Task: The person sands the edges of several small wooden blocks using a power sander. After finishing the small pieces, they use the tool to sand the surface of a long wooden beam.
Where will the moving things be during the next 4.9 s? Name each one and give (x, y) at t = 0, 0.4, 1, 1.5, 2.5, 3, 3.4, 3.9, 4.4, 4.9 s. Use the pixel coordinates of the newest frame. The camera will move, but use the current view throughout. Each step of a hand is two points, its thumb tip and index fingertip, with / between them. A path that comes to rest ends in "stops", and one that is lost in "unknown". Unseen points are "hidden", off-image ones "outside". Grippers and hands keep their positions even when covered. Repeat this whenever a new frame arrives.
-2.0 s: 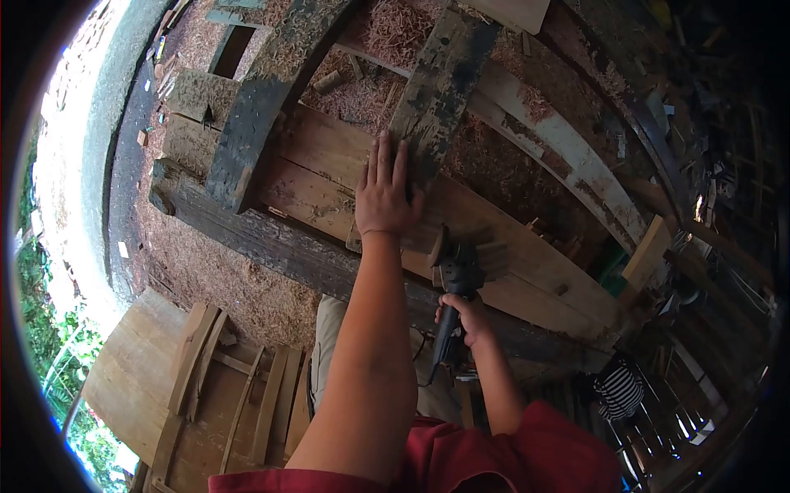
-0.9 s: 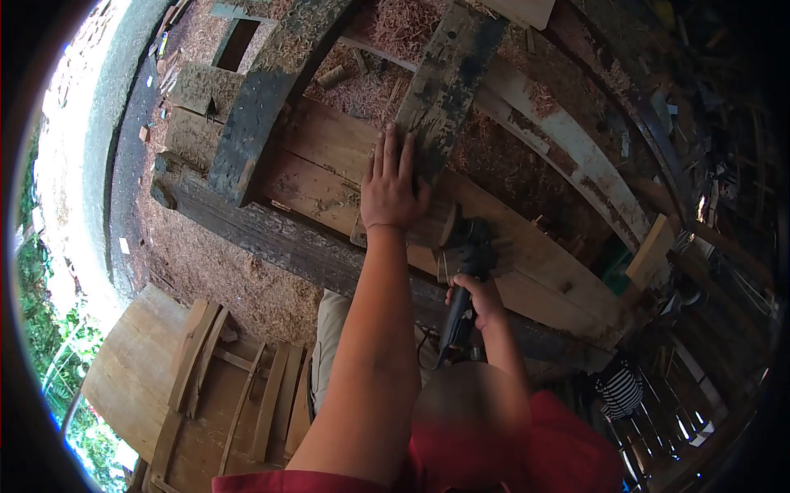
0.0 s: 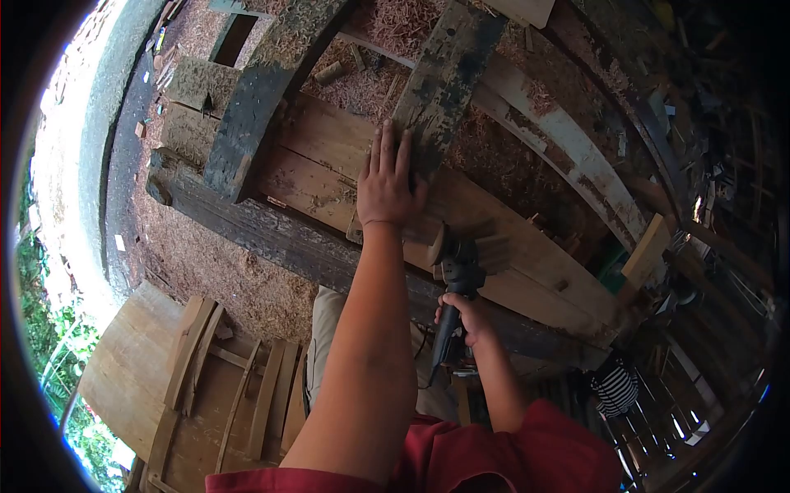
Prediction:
black angle grinder with sanding disc: (457, 283) (456, 284) (459, 285) (458, 283) (459, 279) (460, 277) (462, 273) (461, 273) (464, 270) (465, 267)
right hand: (445, 297)/(446, 297) (444, 299)/(443, 301) (444, 299)/(445, 298) (445, 296)/(445, 297) (446, 292)/(446, 294) (447, 291)/(447, 292) (448, 288)/(448, 289) (448, 288)/(448, 288) (450, 282)/(451, 281) (452, 279)/(451, 277)

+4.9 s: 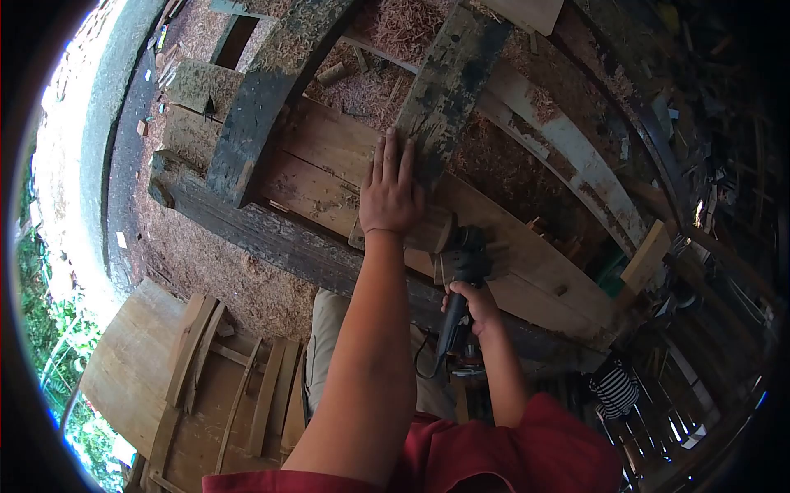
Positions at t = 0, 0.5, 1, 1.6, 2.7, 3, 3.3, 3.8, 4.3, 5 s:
black angle grinder with sanding disc: (465, 274) (469, 270) (504, 266) (479, 350) (451, 333) (445, 331) (432, 312) (419, 295) (426, 280) (427, 281)
small rectangular wooden block: (426, 230) (425, 229) (425, 233) (426, 237) (391, 237) (391, 240) (391, 234) stops
left hand: (412, 181)/(408, 139) (412, 181)/(408, 139) (413, 178)/(410, 140) (412, 248)/(427, 211) (358, 270)/(351, 228) (360, 264)/(343, 208) (342, 216)/(342, 191) (357, 231)/(346, 205) (359, 231)/(343, 215) (359, 233)/(341, 220)
right hand: (452, 285)/(452, 283) (454, 279)/(454, 278) (488, 266)/(488, 266) (471, 368)/(470, 342) (426, 358)/(438, 337) (417, 351)/(431, 331) (404, 338)/(415, 330) (392, 320)/(409, 311) (401, 305)/(416, 298) (405, 306)/(413, 305)

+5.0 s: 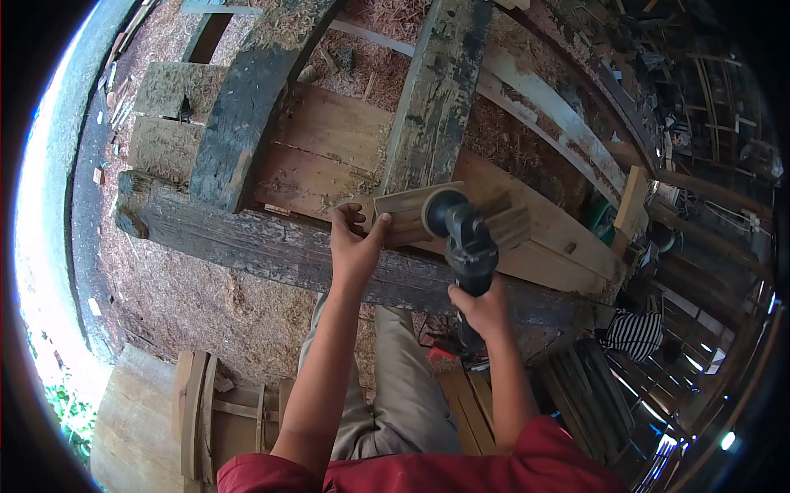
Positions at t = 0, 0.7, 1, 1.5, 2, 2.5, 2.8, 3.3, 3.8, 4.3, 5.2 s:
black angle grinder with sanding disc: (470, 251) (482, 240) (521, 280) (513, 299) (525, 314) (522, 310) (519, 307) (491, 275) (469, 253) (466, 241) (460, 222)
small rectangular wooden block: (413, 214) (420, 213) (421, 212) (406, 216) (409, 216) (426, 199) (419, 198) (415, 192) (412, 193) (407, 194) (405, 196)
left hand: (386, 216)/(359, 208) (386, 215)/(355, 209) (383, 213)/(371, 218) (370, 258)/(357, 256) (382, 262)/(432, 205) (427, 246)/(433, 170) (394, 212)/(435, 156) (367, 202)/(365, 193) (375, 199)/(374, 200) (376, 199)/(371, 198) (384, 227)/(367, 219)
right hand: (454, 285)/(461, 282) (460, 275)/(468, 271) (490, 305)/(497, 296) (496, 338)/(502, 314) (506, 349)/(510, 330) (499, 349)/(504, 335) (487, 348)/(491, 335) (470, 324)/(476, 312) (448, 305)/(455, 289) (446, 295)/(453, 280) (444, 276)/(448, 268)

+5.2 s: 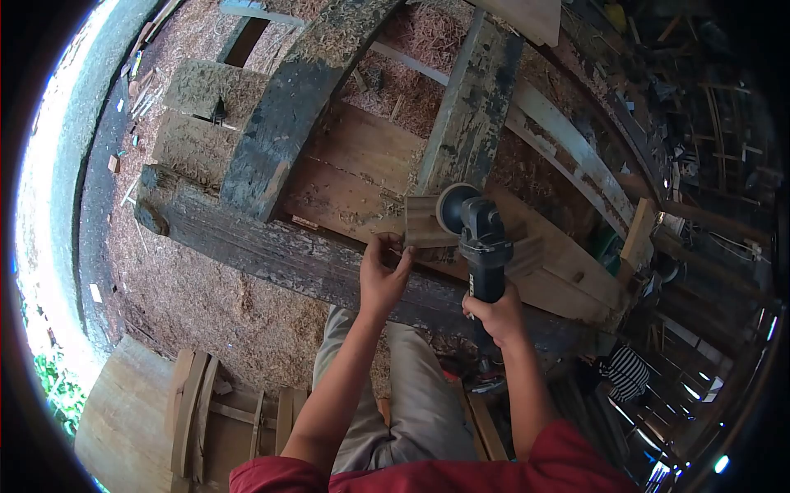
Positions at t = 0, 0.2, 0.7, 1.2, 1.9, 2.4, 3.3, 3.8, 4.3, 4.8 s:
black angle grinder with sanding disc: (484, 249) (481, 244) (466, 238) (482, 246) (550, 283) (546, 294) (534, 288) (527, 283) (522, 288) (521, 288)
small rectangular wooden block: (432, 221) (432, 221) (427, 226) (430, 221) (457, 221) (457, 218) (466, 221) (473, 225) (473, 232) (478, 234)
left hand: (411, 249)/(396, 241) (411, 249)/(393, 243) (409, 249)/(391, 248) (410, 248)/(398, 246) (452, 252)/(445, 206) (467, 245)/(461, 205) (461, 244)/(483, 193) (492, 193)/(489, 154) stops
right hand: (466, 299)/(470, 291) (463, 296)/(468, 287) (453, 291)/(457, 285) (466, 298)/(469, 289) (523, 318)/(528, 309) (525, 331)/(528, 320) (535, 322)/(515, 310) (532, 312)/(512, 303) (527, 318)/(507, 309) (527, 317)/(506, 309)

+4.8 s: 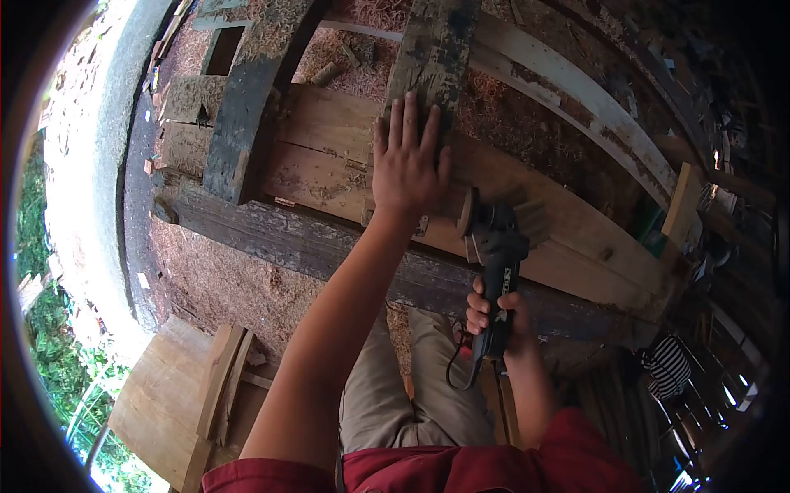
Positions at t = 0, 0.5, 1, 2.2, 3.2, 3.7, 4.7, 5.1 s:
black angle grinder with sanding disc: (500, 265) (498, 259) (502, 261) (503, 258) (512, 231) (506, 250) (521, 213) (540, 263)
small rectangular wooden block: (447, 201) (443, 204) (445, 205) (448, 201) (449, 187) (448, 192) (451, 179) (445, 194)
right hand: (503, 303)/(481, 290) (509, 295)/(484, 285) (512, 297)/(486, 289) (512, 291)/(487, 284) (524, 265)/(496, 261) (519, 282)/(492, 278) (534, 245)/(505, 239) (539, 306)/(516, 289)

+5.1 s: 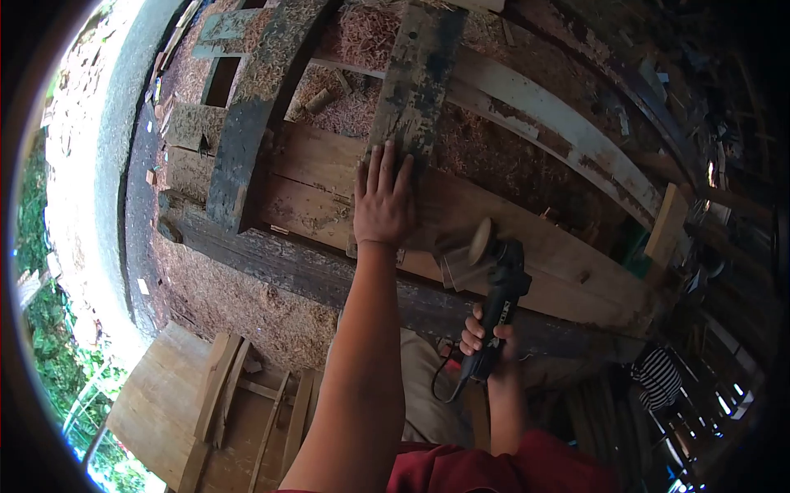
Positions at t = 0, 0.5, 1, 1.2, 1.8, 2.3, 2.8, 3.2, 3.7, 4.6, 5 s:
black angle grinder with sanding disc: (504, 293) (495, 346) (489, 340) (474, 338) (489, 343) (474, 339) (459, 333) (433, 297) (427, 273) (437, 264) (425, 264)
small rectangular wooden block: (420, 230) (400, 222) (397, 232) (393, 226) (394, 214) (358, 209) (379, 219) (379, 219) (377, 218) (369, 227) (366, 229)
left hand: (408, 188)/(407, 154) (431, 237)/(370, 204) (400, 246)/(385, 184) (397, 205)/(379, 168) (388, 230)/(378, 205) (348, 217)/(345, 189) (342, 224)/(330, 194) (381, 283)/(336, 241) (384, 269)/(339, 239) (358, 268)/(329, 219) (355, 268)/(332, 213)
right hand: (501, 332)/(481, 316) (488, 383)/(474, 365) (480, 380)/(465, 361) (466, 375)/(450, 357) (477, 379)/(465, 360) (460, 378)/(448, 359) (428, 372)/(439, 357) (416, 342)/(425, 328) (415, 323)/(427, 302) (422, 313)/(432, 295) (412, 313)/(424, 295)

